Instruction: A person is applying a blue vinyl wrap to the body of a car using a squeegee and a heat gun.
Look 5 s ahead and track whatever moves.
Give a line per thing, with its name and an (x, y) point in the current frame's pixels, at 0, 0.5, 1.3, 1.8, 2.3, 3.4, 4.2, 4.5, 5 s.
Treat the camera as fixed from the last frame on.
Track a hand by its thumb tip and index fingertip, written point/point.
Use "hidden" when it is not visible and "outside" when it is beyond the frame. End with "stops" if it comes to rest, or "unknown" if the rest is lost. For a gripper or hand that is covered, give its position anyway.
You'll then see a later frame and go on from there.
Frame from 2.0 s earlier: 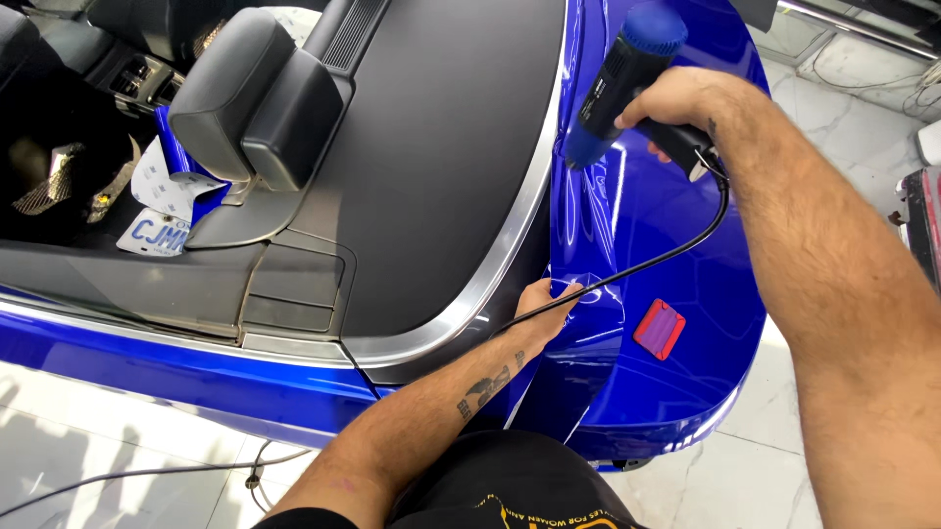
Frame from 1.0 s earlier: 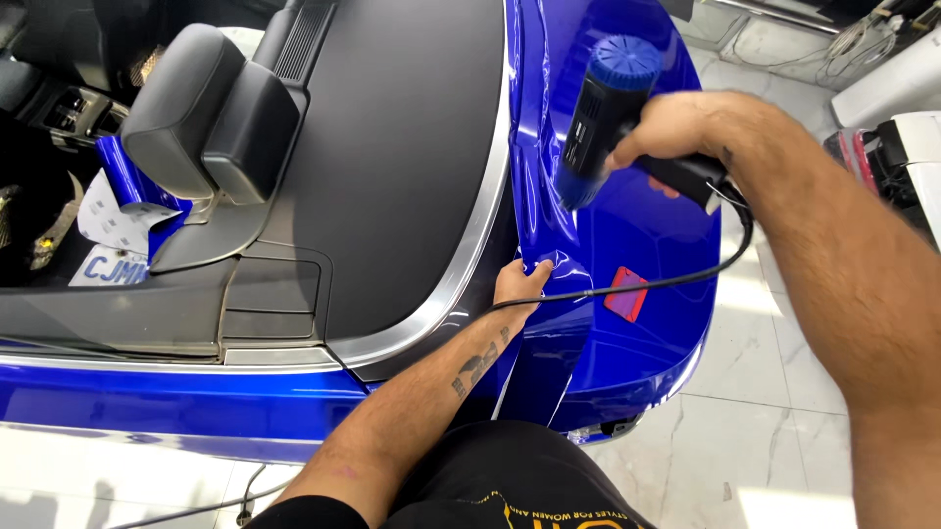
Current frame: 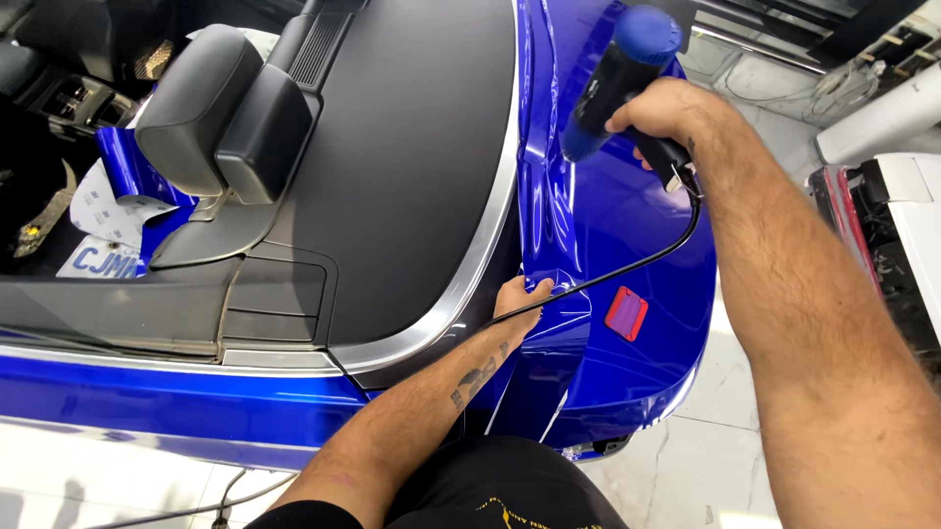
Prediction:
blue and black heat gun: (617, 85) (563, 8) (414, 167) (394, 153) (405, 167) stops
long strip of blue vinyl wrap: (554, 272) (548, 266) (530, 257) (527, 263) (530, 267) (535, 247) (529, 252) (526, 255) (522, 261)
left hand: (549, 279)/(545, 293) (539, 281)/(539, 294) (524, 286)/(519, 295) (526, 287)/(518, 294) (529, 276)/(520, 285) (525, 230)/(513, 235) (516, 233)/(505, 240) (512, 236)/(500, 244) (506, 243)/(490, 253)
right hand: (613, 126)/(628, 133) (508, 34)/(500, 51) (383, 164)/(392, 192) (386, 186)/(409, 201) (548, 230)/(553, 258) (551, 228)/(554, 250) (545, 244)/(542, 254) (545, 246)/(542, 256) (542, 252)/(538, 269)

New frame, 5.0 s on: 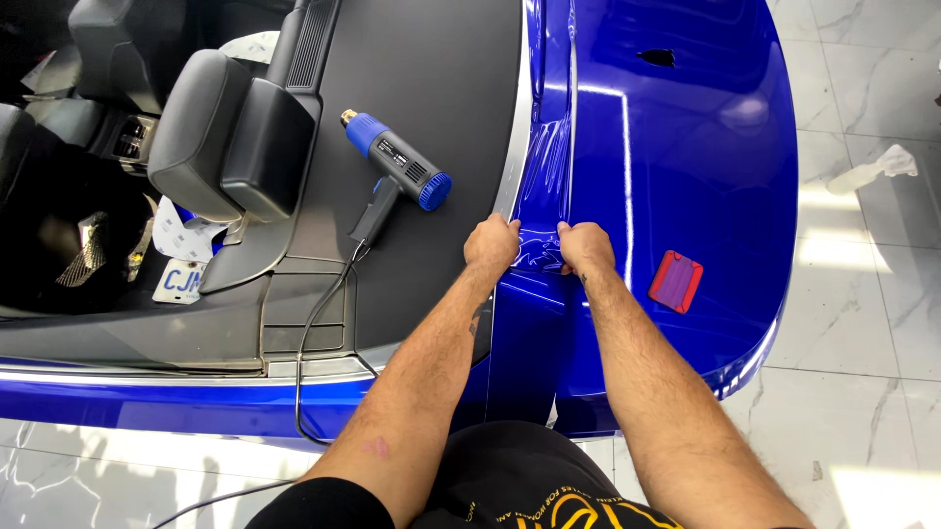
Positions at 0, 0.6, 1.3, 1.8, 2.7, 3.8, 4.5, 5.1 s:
red and purple squeegee: (675, 281) (675, 281) (675, 281) (675, 281) (621, 156) (573, 114) (552, 135) (561, 113)
left hand: (518, 222)/(505, 232) (521, 229)/(505, 240) (522, 231)/(498, 238) (528, 235)/(498, 240) (506, 237)/(493, 244) (502, 244)/(492, 248) stops
right hand: (559, 226)/(559, 243) (559, 230)/(564, 245) (560, 234)/(566, 262) (571, 229)/(586, 267) (611, 158)/(626, 167) (564, 115)/(579, 124) (544, 137)/(560, 149) (560, 122)/(563, 129)

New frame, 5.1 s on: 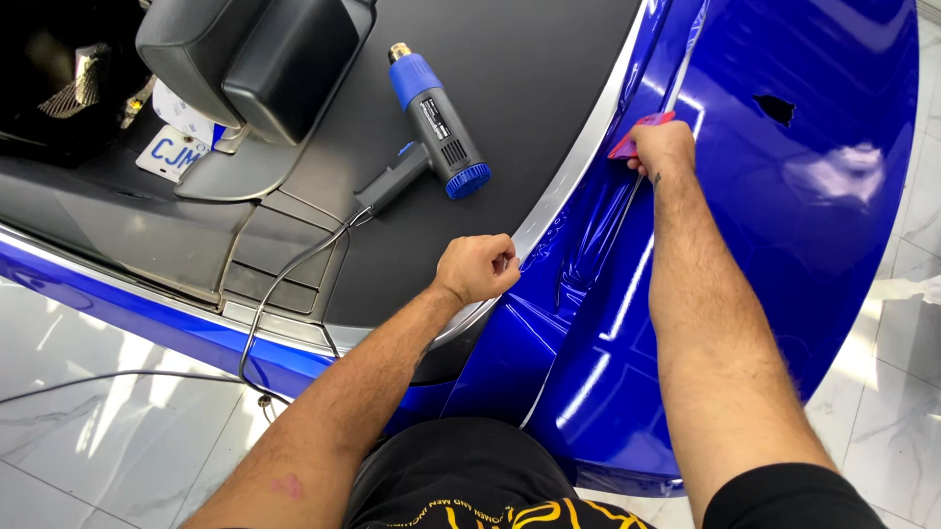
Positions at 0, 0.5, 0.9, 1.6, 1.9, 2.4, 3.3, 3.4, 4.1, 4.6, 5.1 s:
red and purple squeegee: (641, 135) (650, 116) (642, 136) (638, 176) (658, 162) (691, 246) stops
long strip of blue vinyl wrap: (559, 269) (561, 266) (558, 268) (558, 274) (554, 266) (554, 269) (527, 306) (525, 312) (502, 342) (507, 330) (497, 339)
left hand: (518, 263)/(505, 260) (519, 263)/(507, 260) (521, 264)/(508, 261) (516, 264)/(505, 262) (516, 264)/(505, 261) (514, 261)/(505, 258) (493, 316)/(479, 320) (492, 320)/(476, 326) (441, 387)/(424, 396) (437, 362)/(434, 333) (475, 387)/(473, 366)
right hand: (635, 143)/(634, 151) (644, 123)/(645, 132) (640, 141)/(642, 148) (629, 176)/(636, 185) (651, 163)/(656, 172) (687, 241)/(718, 272) (511, 353)/(509, 351) (485, 375)/(485, 375) (544, 352)/(516, 346) (519, 358)/(516, 362) (509, 356)/(502, 358)

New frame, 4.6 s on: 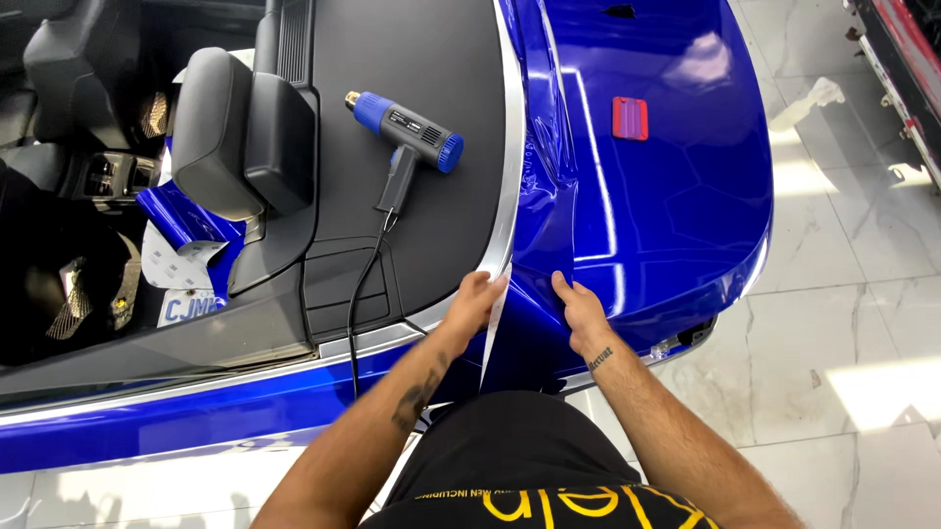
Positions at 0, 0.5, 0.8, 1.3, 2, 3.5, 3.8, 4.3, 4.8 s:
long strip of blue vinyl wrap: (541, 250) (539, 251) (539, 237) (523, 227) (529, 248) (525, 241) (527, 238) (534, 239) (537, 215)
left hand: (510, 278)/(491, 278) (546, 287)/(534, 283) (539, 267)/(529, 266) (521, 253)/(514, 258) (521, 256)/(513, 261) (501, 275)/(498, 289) (497, 273)/(500, 280) (508, 271)/(505, 274) (519, 205)/(524, 227)
right hand: (561, 275)/(560, 286) (555, 257)/(550, 269) (553, 239)/(550, 248) (530, 225)/(528, 236) (548, 256)/(547, 271) (544, 209)/(552, 223) (550, 217)/(558, 232) (562, 204)/(564, 219) (561, 198)/(560, 215)

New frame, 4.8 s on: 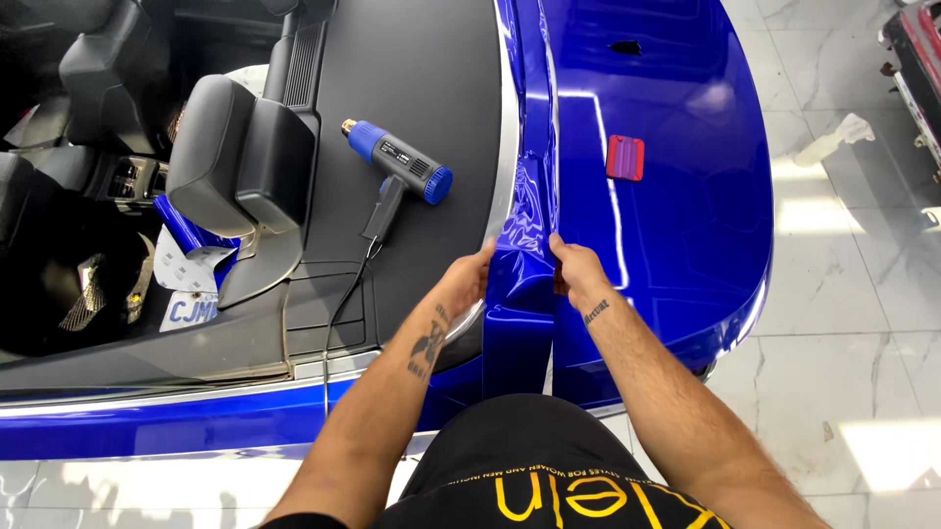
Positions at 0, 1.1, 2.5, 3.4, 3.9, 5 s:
red and purple squeegee: (625, 157) (625, 157) (527, 124) (524, 137) (527, 142) (527, 106)
long strip of blue vinyl wrap: (522, 250) (538, 214) (541, 206) (541, 207) (542, 213) (536, 222)
left hand: (502, 240)/(507, 261) (528, 231)/(522, 248) (528, 234)/(528, 245) (527, 234)/(527, 247) (524, 241)/(521, 253) (516, 254)/(514, 265)
right hand: (548, 234)/(548, 250) (553, 168)/(559, 189) (534, 124)/(525, 119) (532, 146)/(527, 133) (536, 154)/(526, 138) (531, 122)/(529, 115)

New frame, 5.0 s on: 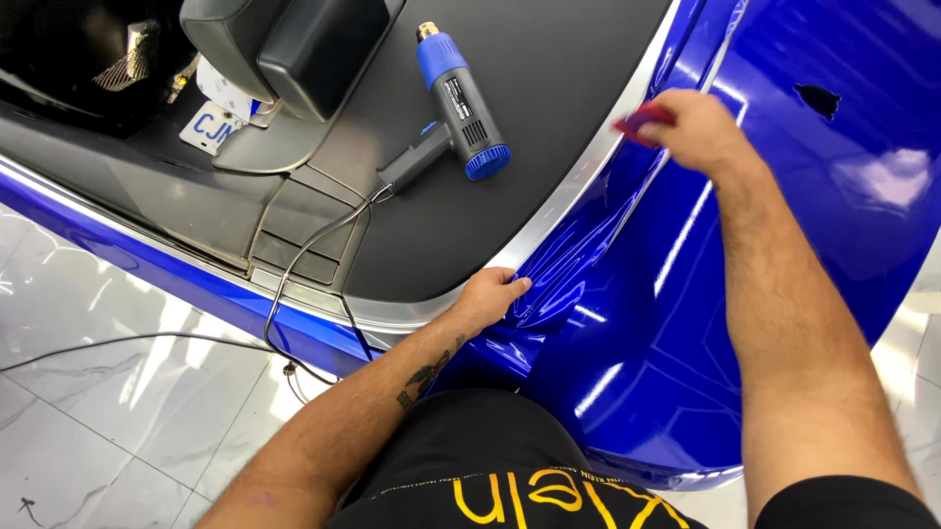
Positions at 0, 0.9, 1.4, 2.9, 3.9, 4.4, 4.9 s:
red and purple squeegee: (643, 123) (618, 179) (644, 155) (696, 254) stops
long strip of blue vinyl wrap: (569, 262) (560, 267) (562, 265) (546, 272) (514, 313) stops
left hand: (527, 284)/(520, 292) (521, 278)/(521, 279) (520, 278)/(519, 277) (524, 274)/(520, 265) (510, 295)/(506, 293) (503, 306)/(499, 305) (499, 318)/(491, 317)
right hand: (637, 141)/(641, 130) (609, 173)/(638, 157) (637, 153)/(659, 137) (565, 288)/(586, 288) (517, 335)/(517, 338) (511, 343)/(510, 346) (533, 307)/(538, 334)

